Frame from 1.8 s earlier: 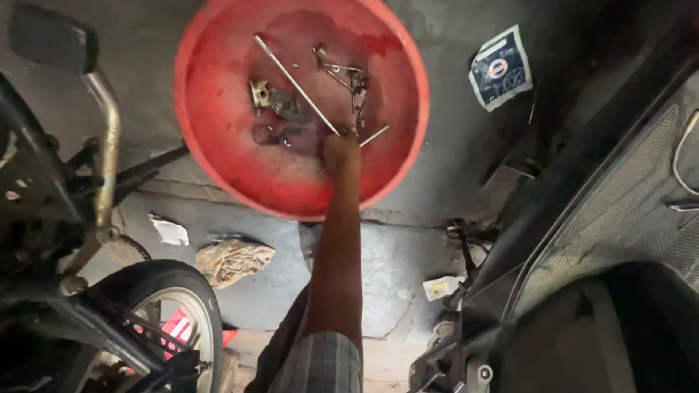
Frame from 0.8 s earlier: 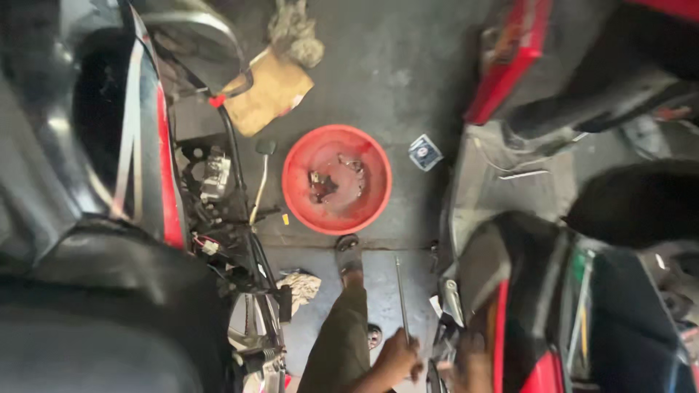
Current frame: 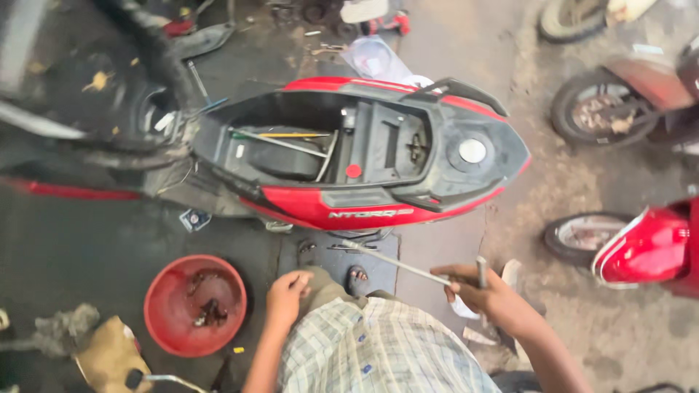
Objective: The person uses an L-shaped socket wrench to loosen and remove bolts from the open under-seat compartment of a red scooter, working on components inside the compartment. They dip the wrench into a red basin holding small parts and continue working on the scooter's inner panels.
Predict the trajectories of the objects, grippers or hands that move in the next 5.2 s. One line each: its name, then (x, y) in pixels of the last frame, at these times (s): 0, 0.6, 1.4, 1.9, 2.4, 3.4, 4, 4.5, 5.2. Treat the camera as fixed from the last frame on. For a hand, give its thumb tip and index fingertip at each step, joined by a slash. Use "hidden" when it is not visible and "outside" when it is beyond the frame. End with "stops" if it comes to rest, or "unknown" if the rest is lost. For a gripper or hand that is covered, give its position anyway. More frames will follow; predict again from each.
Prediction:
steel T-handle socket wrench: (421, 272) (409, 279) (378, 212) (390, 176) (398, 186) (379, 236) (372, 212) (396, 201) (454, 146)
left hand: (306, 276)/(311, 275) (349, 214)/(352, 219) (369, 173)/(367, 180) (382, 136)/(382, 141) (393, 144)/(394, 149) (394, 213)/(395, 207) (390, 203)/(386, 206) (398, 191)/(396, 201) (416, 167)/(431, 171)
right hand: (448, 287)/(432, 272) (446, 320)/(435, 302) (434, 223)/(442, 207) unknown

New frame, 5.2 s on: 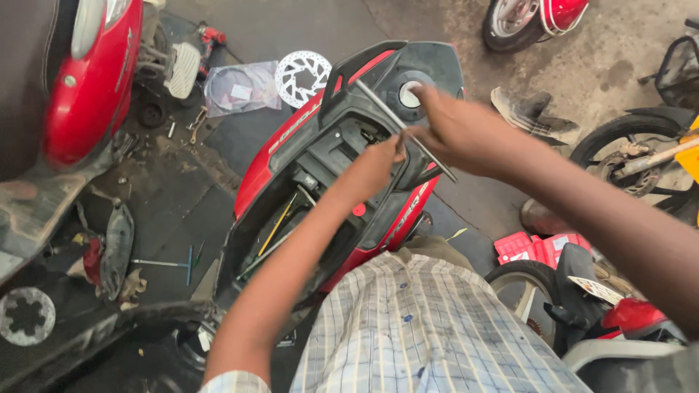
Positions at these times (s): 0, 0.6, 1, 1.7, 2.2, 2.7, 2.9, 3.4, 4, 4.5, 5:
steel T-handle socket wrench: (403, 129) (418, 158) (436, 161) (416, 145) (399, 148) (408, 132) (413, 155) (384, 148) (395, 229) (399, 202) (361, 179)
left hand: (389, 163)/(401, 153) (412, 169)/(411, 166) (416, 167)/(417, 163) (427, 157)/(423, 146) (420, 143)/(411, 127) (427, 144)/(423, 132) (427, 148)/(425, 129) (425, 142)/(423, 141) (420, 197)/(414, 206) (414, 182)/(406, 197) (400, 163)/(396, 145)
right hand: (424, 132)/(410, 107) (416, 157)/(428, 142) (433, 151)/(435, 146) (435, 142)/(458, 145) (433, 153)/(407, 135) (425, 130)/(430, 122) (431, 152)/(388, 145) (429, 160)/(398, 128) (399, 240)/(411, 234) (391, 212)/(404, 217) (392, 179)/(391, 166)

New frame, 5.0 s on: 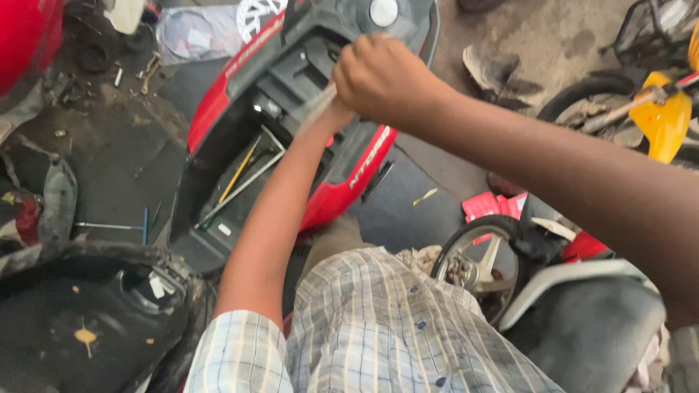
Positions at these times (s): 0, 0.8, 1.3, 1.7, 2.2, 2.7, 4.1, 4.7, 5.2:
steel T-handle socket wrench: (328, 98) (338, 64) (351, 71) (353, 69) (357, 68) (342, 85) (367, 83) (447, 103) (349, 70)
left hand: (369, 90)/(366, 70) (376, 94)/(376, 87) (378, 94)/(382, 91) (373, 108)/(375, 79) (382, 154)/(347, 56) (330, 108)/(345, 62) (387, 16)/outside (391, 48)/(448, 46) (371, 93)/(366, 58)
right hand: (360, 85)/(359, 70) (352, 92)/(366, 92) (341, 90)/(377, 91) (351, 92)/(351, 65) (359, 64)/(337, 39) (358, 89)/(380, 73) (360, 105)/(366, 119) (352, 47)/(371, 61) (338, 53)/(337, 28)

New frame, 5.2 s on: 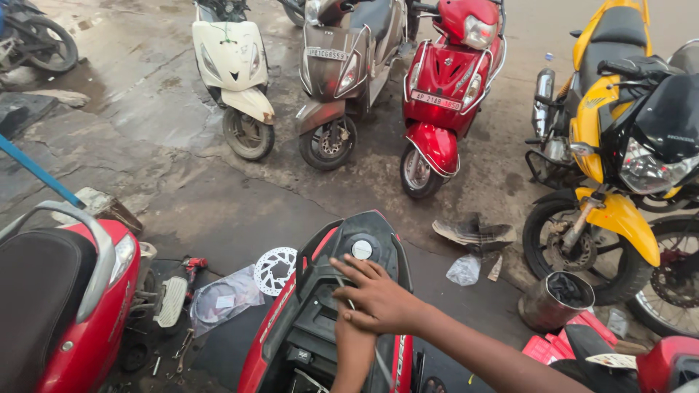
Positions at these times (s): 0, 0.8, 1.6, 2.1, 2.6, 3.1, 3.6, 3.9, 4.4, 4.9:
steel T-handle socket wrench: (356, 312) (356, 300) (357, 321) (344, 324) (331, 327) (351, 282) (367, 285) (334, 329) (338, 303) (359, 289)
left hand: (378, 316)/(364, 293) (368, 330)/(346, 296) (359, 248)/(353, 257) (412, 290)/(402, 280) (412, 302)/(406, 292) (362, 321)/(353, 315) (369, 279)/(370, 269) (346, 325)/(342, 309) (359, 321)/(340, 303) (364, 318)/(364, 306)
right hand: (346, 313)/(339, 295) (352, 289)/(370, 292) (353, 337)/(351, 356) (337, 382)/(338, 371) (308, 345)/(307, 346) (340, 252)/(329, 253) (391, 288)/(384, 287) (358, 345)/(362, 355) (340, 310)/(334, 290) (355, 298)/(359, 278)

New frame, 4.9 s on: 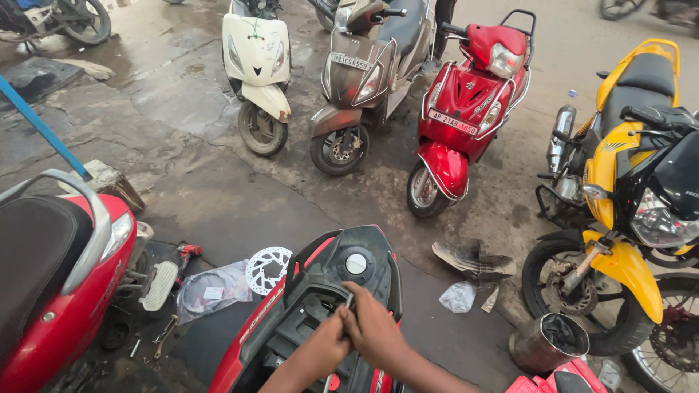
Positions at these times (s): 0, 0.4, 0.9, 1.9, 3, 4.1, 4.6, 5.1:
steel T-handle socket wrench: (348, 305) (335, 362) (359, 322) (321, 314) (351, 301) (367, 305) (374, 312) (448, 335)
left hand: (350, 336)/(351, 323) (362, 326)/(351, 319) (362, 335)/(350, 336) (311, 319)/(311, 303) (354, 316)/(351, 311) (365, 315)/(364, 306) (378, 337)/(380, 329) (356, 346)/(356, 339)
right hand: (343, 314)/(351, 294) (326, 377)/(321, 359) (334, 295)/(346, 293) (338, 347)/(336, 342) (357, 315)/(354, 293) (381, 332)/(380, 314) (379, 315)/(387, 291) (480, 330)/(476, 326)

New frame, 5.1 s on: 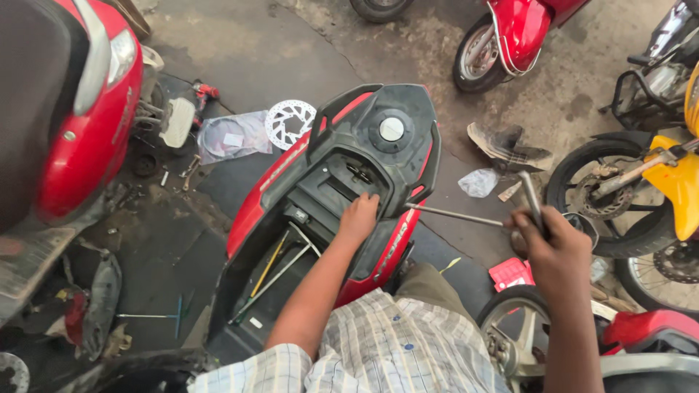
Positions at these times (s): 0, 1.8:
steel T-handle socket wrench: (481, 221) (322, 222)
left hand: (372, 211)/(373, 205) outside
right hand: (520, 222)/(517, 217) (340, 216)/(330, 209)

